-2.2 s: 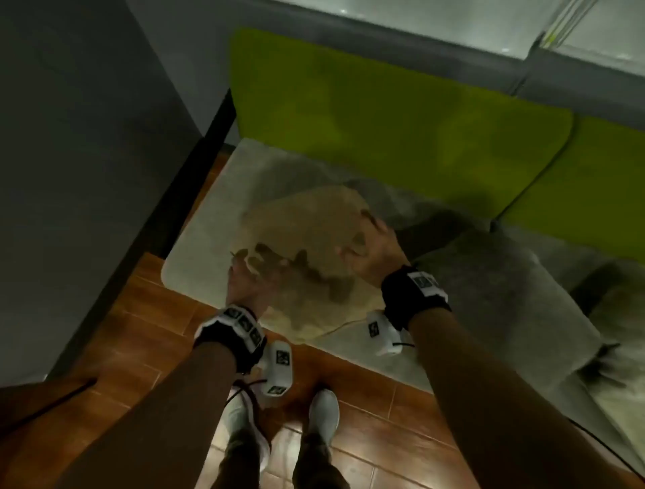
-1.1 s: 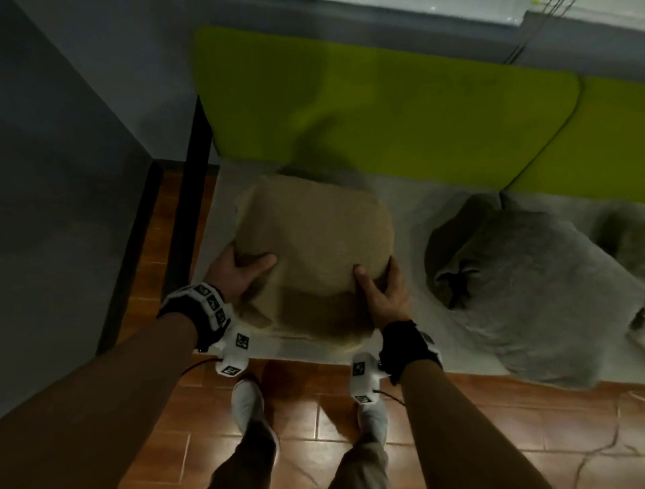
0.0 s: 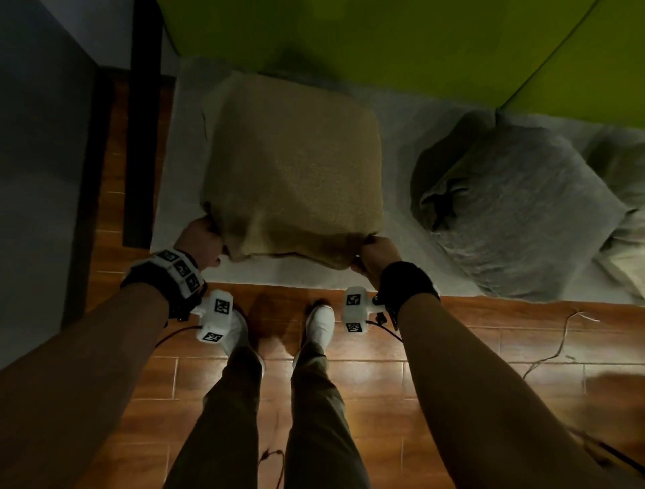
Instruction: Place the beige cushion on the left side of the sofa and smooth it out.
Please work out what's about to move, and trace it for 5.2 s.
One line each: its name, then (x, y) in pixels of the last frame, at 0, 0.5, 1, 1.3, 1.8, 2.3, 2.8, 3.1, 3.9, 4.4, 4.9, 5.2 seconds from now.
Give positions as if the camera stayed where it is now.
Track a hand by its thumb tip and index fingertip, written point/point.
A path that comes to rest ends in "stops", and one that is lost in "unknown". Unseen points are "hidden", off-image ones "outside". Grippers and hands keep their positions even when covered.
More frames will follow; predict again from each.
beige cushion: (294, 169) (292, 175) (297, 176) (303, 171) (292, 179) (296, 181) (295, 181) (294, 190) (293, 192) (289, 188) stops
left hand: (250, 283)/(243, 258) (220, 256)/(220, 250) (223, 245)/(232, 250) (244, 248)/(244, 237) (197, 256)/(194, 248) (219, 263)/(218, 269) (196, 253)/(195, 257) (142, 284)/(145, 282) (300, 239)/(272, 184) (299, 235)/(265, 180) (247, 287)/(214, 268) (177, 283)/(177, 284)
right hand: (361, 248)/(352, 245) (366, 252)/(363, 246) (392, 281)/(399, 272) (387, 260)/(389, 259) (396, 269)/(396, 267) (389, 272)/(388, 268) (396, 274)/(393, 271) (396, 285)/(394, 282) (312, 230)/(331, 197) (381, 275)/(395, 246) (295, 260)/(325, 195) (294, 261)/(326, 194)

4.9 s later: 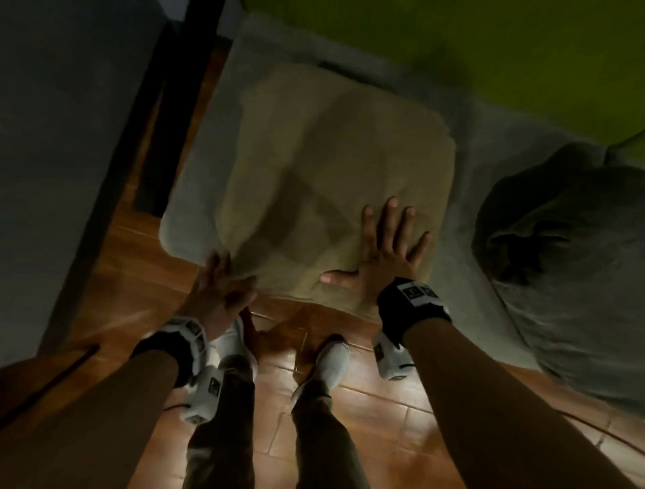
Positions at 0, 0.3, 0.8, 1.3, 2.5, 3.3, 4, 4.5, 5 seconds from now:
beige cushion: (335, 186) (328, 191) (335, 194) (325, 189) (335, 187) (331, 199) (329, 190) stops
left hand: (256, 289)/(226, 256) (176, 267)/(179, 265) (189, 257)/(188, 248) (314, 271)/(308, 207) (195, 258)/(192, 249) (314, 263)/(302, 193) (229, 253)/(208, 217) (189, 254)/(187, 250) (299, 286)/(289, 207)
right hand: (319, 273)/(375, 203) (318, 274)/(377, 202) (327, 293)/(382, 216) (317, 290)/(362, 221) (437, 322)/(431, 320) (334, 277)/(368, 222) (386, 341)/(402, 326) (433, 339)/(428, 338) (328, 313)/(374, 243)

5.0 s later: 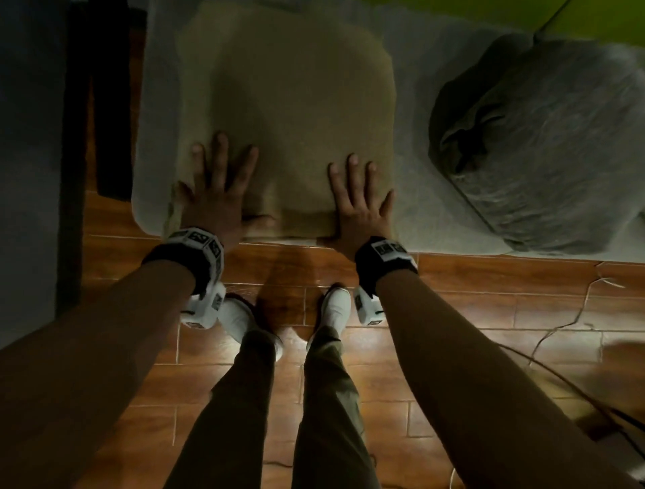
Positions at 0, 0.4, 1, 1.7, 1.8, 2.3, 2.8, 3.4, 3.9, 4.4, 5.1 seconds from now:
beige cushion: (285, 121) (291, 130) (290, 123) (293, 124) (286, 119) (284, 116) (284, 124) (288, 127) (289, 125) (291, 89) (291, 116)
left hand: (279, 221)/(249, 147) (272, 245)/(251, 168) (205, 211)/(193, 223) (238, 77)/(217, 24) (248, 76)/(229, 23) (178, 4)/(187, 30) (199, 51)/(204, 55) (188, 51)/(199, 46) outside (273, 88)/(263, 44) (278, 93)/(270, 49)
right hand: (312, 243)/(336, 164) (368, 276)/(368, 203) (389, 220)/(388, 217) (346, 100)/(339, 49) (326, 83)/(321, 34) (379, 9)/(370, 41) (380, 66)/(373, 79) (398, 69)/(380, 64) (400, 38)/(416, 20) (331, 109)/(317, 64) (350, 76)/(358, 51)

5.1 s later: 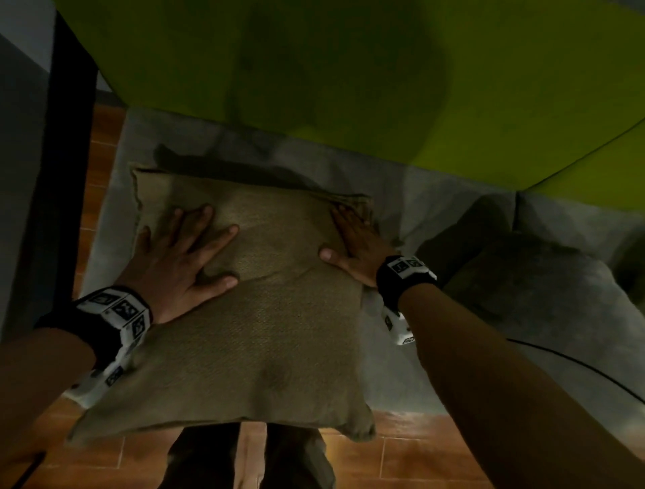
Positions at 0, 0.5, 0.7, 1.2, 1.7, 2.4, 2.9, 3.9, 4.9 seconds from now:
beige cushion: (247, 302) (240, 314) (249, 314) (234, 314) (230, 314) (231, 332) (235, 312) (244, 318) (244, 318)
left hand: (233, 284)/(232, 229) (224, 299)/(223, 237) (217, 320)/(219, 269) (156, 294)/(145, 255) (216, 348)/(203, 302) (210, 389)/(190, 342) (213, 370)/(188, 325) (89, 439)/(62, 415) (188, 447)/(179, 376)
right hand: (320, 250)/(334, 209) (271, 323)/(269, 261) (271, 332)/(268, 276) (239, 311)/(244, 257) (243, 356)/(268, 307) (265, 411)/(292, 356) (262, 386)/(281, 339) (386, 419)/(388, 387) (381, 418)/(395, 360)

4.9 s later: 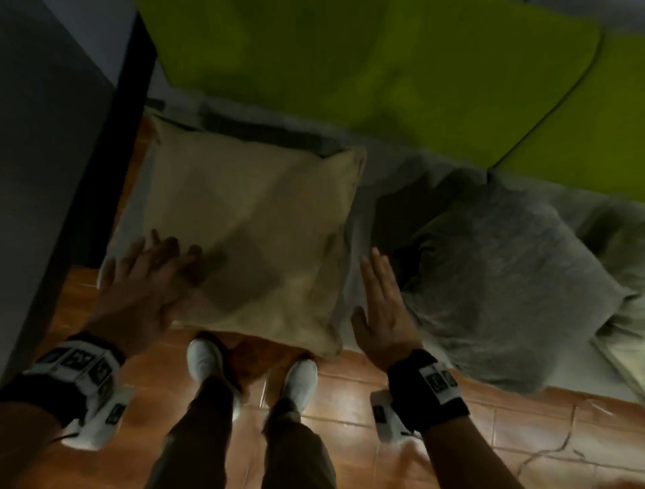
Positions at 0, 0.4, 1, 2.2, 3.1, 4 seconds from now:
beige cushion: (252, 234) (259, 238) (255, 253) (250, 260) (265, 260) (263, 251)
left hand: (196, 293)/(194, 253) (235, 204)/(233, 166) (160, 117)/(160, 116) (221, 175)/(218, 150) (158, 169)/(164, 176) (173, 159)/(181, 182)
right hand: (353, 305)/(366, 256) (290, 225)/(301, 183) (352, 160)/(367, 174) (303, 198)/(315, 169) (354, 205)/(352, 202) (329, 207)/(345, 225)

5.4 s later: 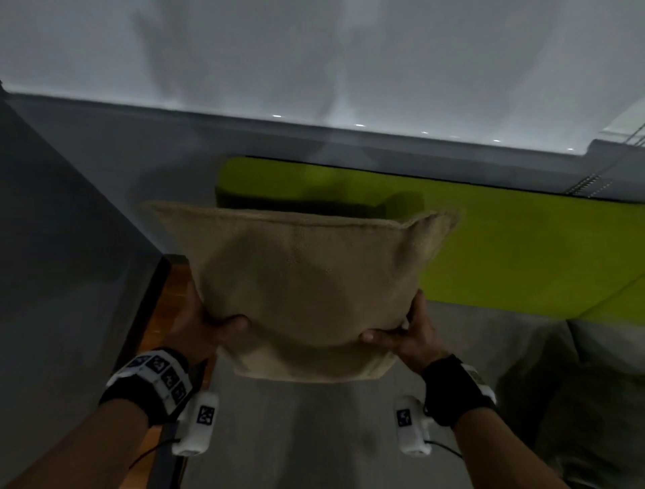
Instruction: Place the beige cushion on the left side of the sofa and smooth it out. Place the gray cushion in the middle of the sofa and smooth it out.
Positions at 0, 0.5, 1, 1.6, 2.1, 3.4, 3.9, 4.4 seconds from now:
beige cushion: (305, 290) (293, 280) (271, 285) stops
gray cushion: (595, 429) (595, 429) (595, 429) (552, 446) (525, 389) (474, 373) (481, 373) (470, 371)
left hand: (248, 319)/(211, 258) (253, 300)/(225, 262) (460, 431)/(459, 404) outside/(584, 410) outside/(593, 444) outside outside outside
right hand: (361, 336)/(394, 277) (353, 321)/(388, 276) (625, 487)/(635, 449) outside outside outside outside outside

